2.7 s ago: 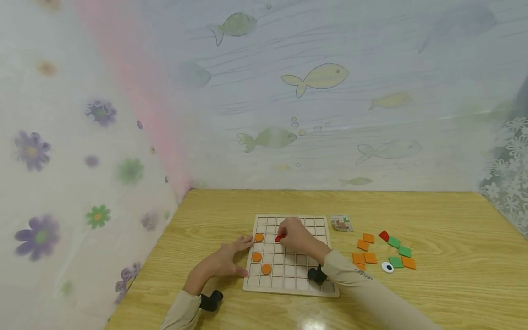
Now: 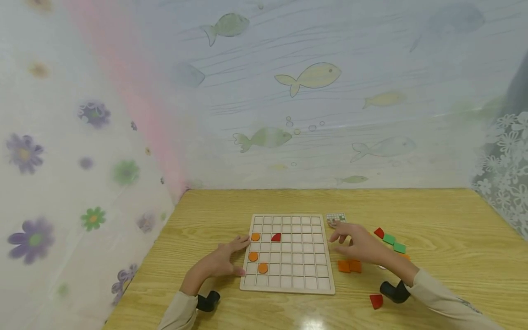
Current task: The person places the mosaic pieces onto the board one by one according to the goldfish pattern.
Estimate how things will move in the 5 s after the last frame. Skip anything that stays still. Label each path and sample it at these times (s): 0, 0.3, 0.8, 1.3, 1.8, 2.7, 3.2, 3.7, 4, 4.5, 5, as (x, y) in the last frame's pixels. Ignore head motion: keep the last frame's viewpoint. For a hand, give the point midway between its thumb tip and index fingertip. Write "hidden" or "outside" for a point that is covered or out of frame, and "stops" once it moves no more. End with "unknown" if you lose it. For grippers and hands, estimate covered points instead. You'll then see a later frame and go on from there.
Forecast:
orange square mosaic piece: (366, 255) (366, 255) (366, 255) (366, 255) (366, 255) (364, 252) (353, 253) (334, 251) (320, 249) (302, 250) (287, 251)
right hand: (330, 245) (339, 246) (352, 249) (361, 257) (361, 258) (360, 253) (350, 253) (330, 252) (316, 250) (299, 252) (284, 253)

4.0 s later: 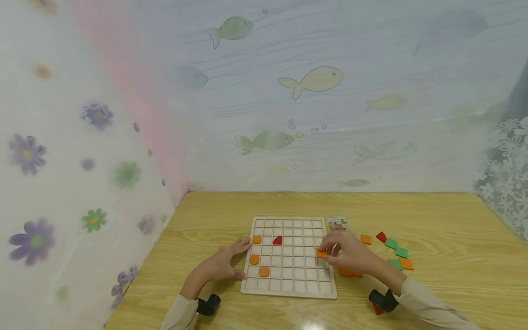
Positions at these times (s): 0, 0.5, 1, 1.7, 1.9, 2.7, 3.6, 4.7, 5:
orange square mosaic piece: (322, 253) (304, 253) (289, 254) (276, 251) stops
right hand: (318, 254) (301, 255) (286, 256) (273, 252) (273, 251) (282, 253) (323, 250) (362, 258) (372, 263)

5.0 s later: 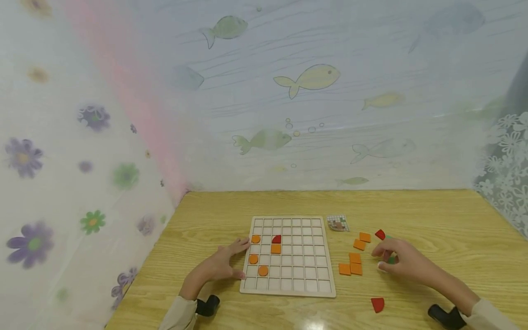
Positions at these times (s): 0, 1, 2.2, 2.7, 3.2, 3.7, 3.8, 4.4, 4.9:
round white eye piece: (382, 269) (379, 268) (367, 279) (362, 283) (359, 285) (357, 286) (356, 286) (346, 277) (333, 271)
right hand: (370, 261) (371, 270) (361, 281) (356, 286) (353, 287) (352, 288) (352, 289) (340, 279) (329, 273)

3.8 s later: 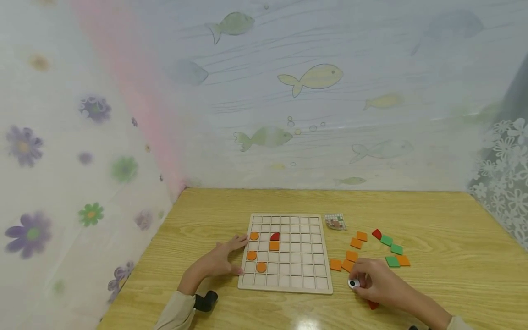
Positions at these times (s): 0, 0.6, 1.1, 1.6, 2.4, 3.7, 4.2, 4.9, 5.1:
round white eye piece: (353, 283) (344, 274) (331, 268) (317, 262) (292, 259) (274, 255) stops
right hand: (349, 286) (338, 276) (327, 270) (312, 265) (286, 263) (269, 258) stops

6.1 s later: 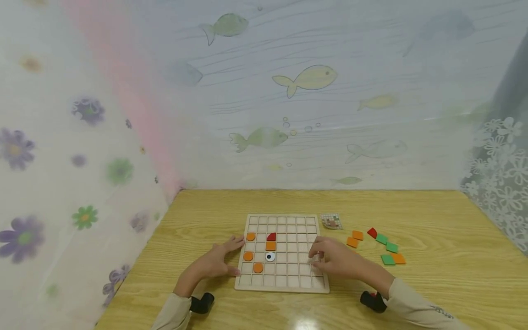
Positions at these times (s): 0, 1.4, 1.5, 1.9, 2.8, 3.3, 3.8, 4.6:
red quarter-circle mosaic piece: hidden (370, 300) (370, 300) (369, 300) (353, 293) (350, 291) (344, 287) (324, 278)
right hand: (308, 262) (361, 285) (363, 290) (361, 301) (348, 296) (346, 295) (342, 290) (321, 281)

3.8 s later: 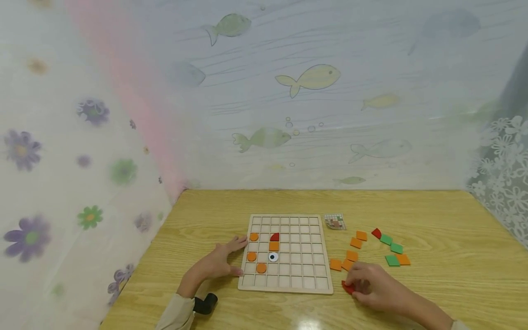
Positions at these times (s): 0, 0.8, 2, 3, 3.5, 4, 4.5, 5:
red quarter-circle mosaic piece: (348, 288) (327, 278) (284, 269) (273, 269) stops
right hand: (346, 291) (325, 282) (283, 271) (271, 271) (270, 271) (273, 275) (289, 276) (314, 268)

